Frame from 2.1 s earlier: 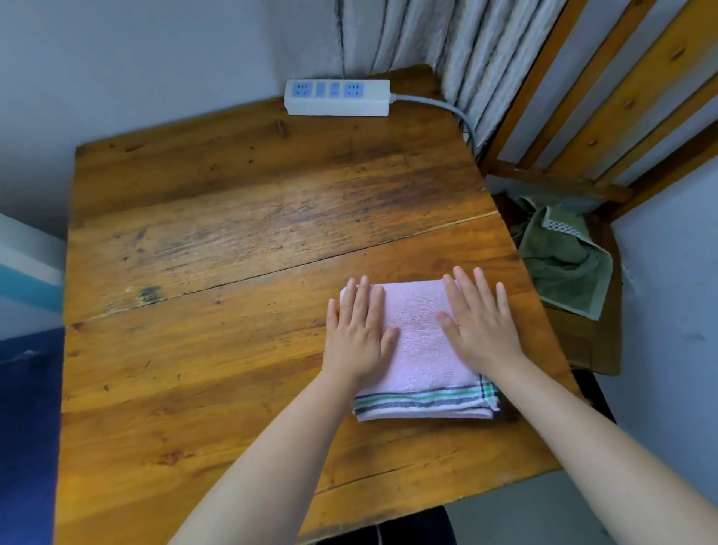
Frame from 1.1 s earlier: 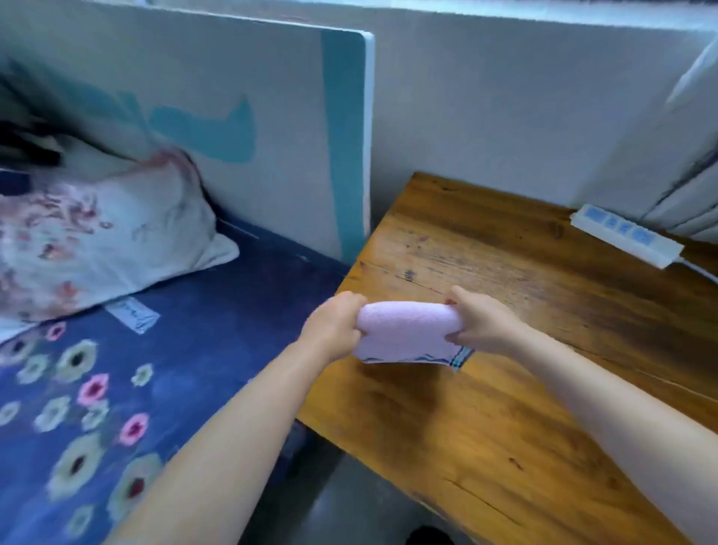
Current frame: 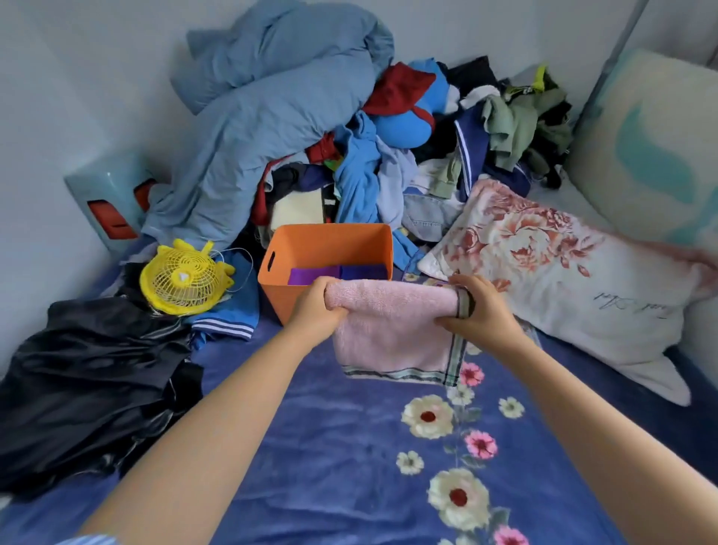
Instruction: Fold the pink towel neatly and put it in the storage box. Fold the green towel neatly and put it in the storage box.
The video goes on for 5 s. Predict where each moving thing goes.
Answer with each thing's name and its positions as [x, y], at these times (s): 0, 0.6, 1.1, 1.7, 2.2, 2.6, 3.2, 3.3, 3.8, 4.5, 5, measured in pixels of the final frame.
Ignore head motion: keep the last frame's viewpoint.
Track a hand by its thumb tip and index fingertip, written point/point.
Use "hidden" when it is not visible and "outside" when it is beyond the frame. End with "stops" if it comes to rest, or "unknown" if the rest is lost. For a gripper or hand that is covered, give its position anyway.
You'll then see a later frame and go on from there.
pink towel: [398, 329] [324, 219] [310, 263] [309, 277] [312, 284] [316, 272] [316, 272] [316, 272] [316, 272] hidden hidden
left hand: [344, 305]/[342, 281] [287, 214]/[281, 211] [283, 246]/[273, 241] [301, 268]/[302, 257] [307, 277]/[302, 265] [307, 241]/[307, 237] [326, 166]/[328, 161] [342, 164]/[346, 156] outside unknown
right hand: [439, 324]/[446, 283] [355, 212]/[350, 200] [332, 250]/[333, 255] [331, 267]/[344, 259] [324, 276]/[326, 266] [326, 239]/[326, 230] [379, 153]/[375, 131] [404, 148]/[402, 126] unknown

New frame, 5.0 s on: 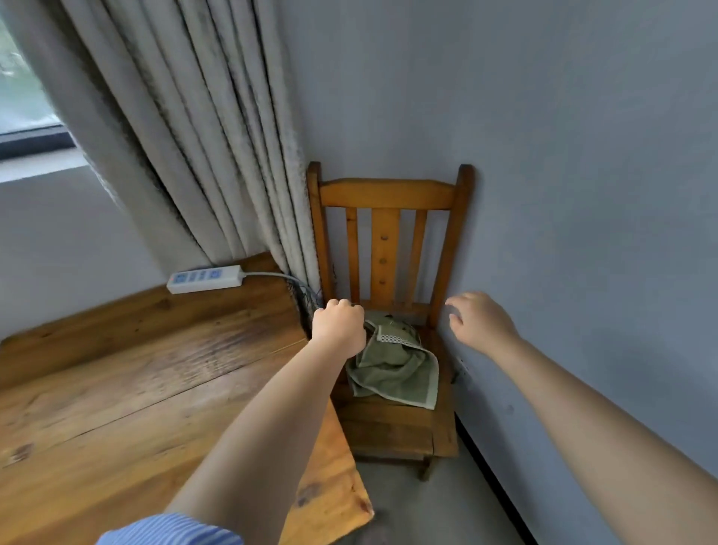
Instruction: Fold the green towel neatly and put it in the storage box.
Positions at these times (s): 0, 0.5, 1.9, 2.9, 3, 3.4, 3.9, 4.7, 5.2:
green towel: [393, 362] [393, 362] [265, 206] [95, 481] [114, 506] [127, 506] [131, 513] outside outside
left hand: [357, 321]/[353, 312] [365, 365]/[365, 350] [204, 167]/[203, 171] [46, 521]/[56, 502] outside outside [81, 544]/outside outside outside
right hand: [452, 308]/[444, 296] [417, 354]/[416, 344] [299, 164]/[306, 167] [167, 447]/[174, 441] [196, 480]/[202, 479] [98, 520]/[117, 507] [103, 495]/[99, 505] [40, 235]/[24, 232] [51, 268]/[38, 270]

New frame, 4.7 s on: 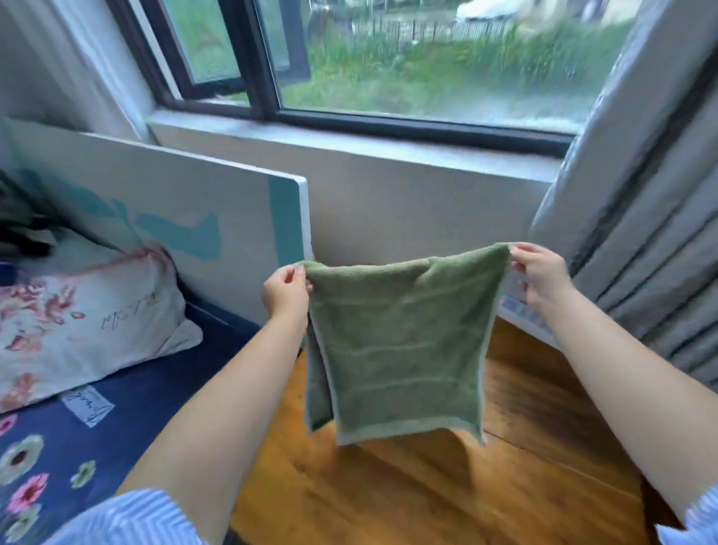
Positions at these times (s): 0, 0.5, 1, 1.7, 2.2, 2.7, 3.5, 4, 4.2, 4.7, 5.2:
green towel: [402, 343] [415, 291] [389, 478] [390, 492] [399, 470] [405, 472] [405, 476] [404, 439] [420, 354] [416, 314] [430, 309]
left hand: [296, 272]/[303, 272] [324, 263]/[320, 278] [276, 512]/[278, 505] [340, 408]/[342, 411] [352, 364]/[353, 364] [387, 356]/[380, 359] [391, 361]/[381, 362] [368, 324]/[361, 323] [356, 259]/[357, 254] [335, 217]/[346, 213] [350, 216]/[359, 215]
right hand: [506, 253]/[505, 249] [512, 298]/[517, 305] outside [473, 448]/[464, 449] [474, 407]/[464, 394] [510, 419]/[507, 416] [504, 443]/[498, 444] [526, 385]/[520, 375] [569, 324]/[562, 313] [579, 295]/[566, 281] [567, 267]/[555, 258]

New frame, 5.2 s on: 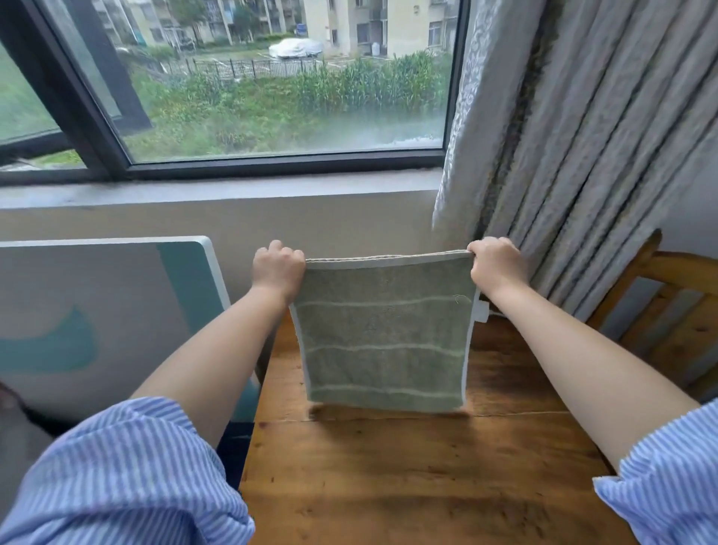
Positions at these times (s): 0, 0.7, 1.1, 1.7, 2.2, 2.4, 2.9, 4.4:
green towel: [386, 330] [391, 396] [398, 452] [398, 482] [398, 482] [398, 482] [398, 476] [400, 532]
left hand: [281, 265]/[287, 262] [303, 438]/[315, 438] outside [354, 435]/[360, 425] [366, 396]/[362, 380] [340, 384]/[338, 366] [327, 374]/[330, 370] outside
right hand: [487, 257]/[473, 253] [516, 482]/[498, 473] outside [429, 467]/[421, 444] [406, 395]/[406, 373] [439, 382]/[441, 364] [462, 377]/[457, 374] outside

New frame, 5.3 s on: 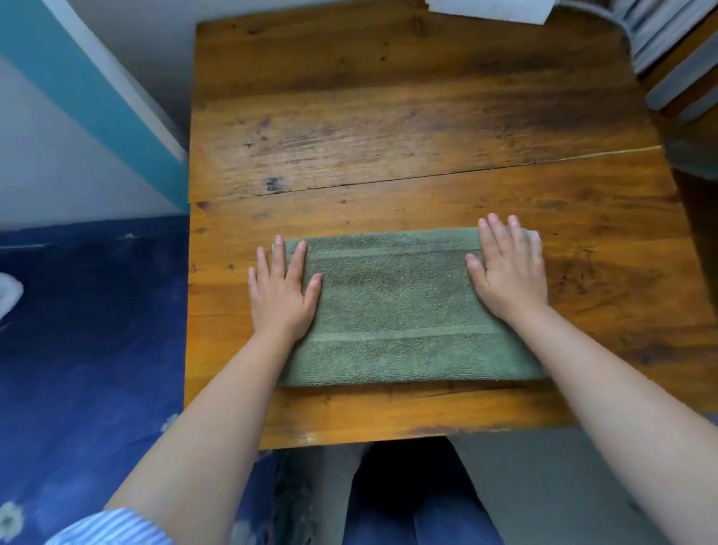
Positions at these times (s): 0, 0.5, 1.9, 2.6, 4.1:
green towel: [404, 306] [404, 306] [459, 292] [492, 177] [500, 214]
left hand: [316, 274]/[299, 240] [357, 350]/[338, 310] [453, 172]/[436, 141] [422, 53]/[431, 53] [471, 170]/[457, 134]
right hand: [466, 254]/[481, 218] [439, 355]/[444, 317] [544, 186]/[521, 177] [527, 51]/[528, 37] [496, 166]/[487, 133]

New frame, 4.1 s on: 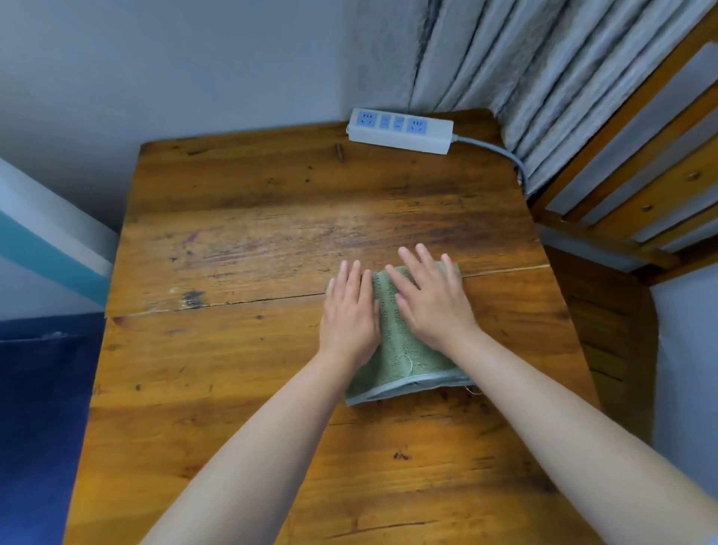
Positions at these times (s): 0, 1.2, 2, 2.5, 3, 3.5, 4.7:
green towel: [402, 335] [275, 338] hidden hidden hidden hidden outside
left hand: [373, 294]/[361, 259] [231, 344]/[211, 325] unknown
right hand: [395, 291]/[388, 258] [313, 291]/[309, 270] unknown

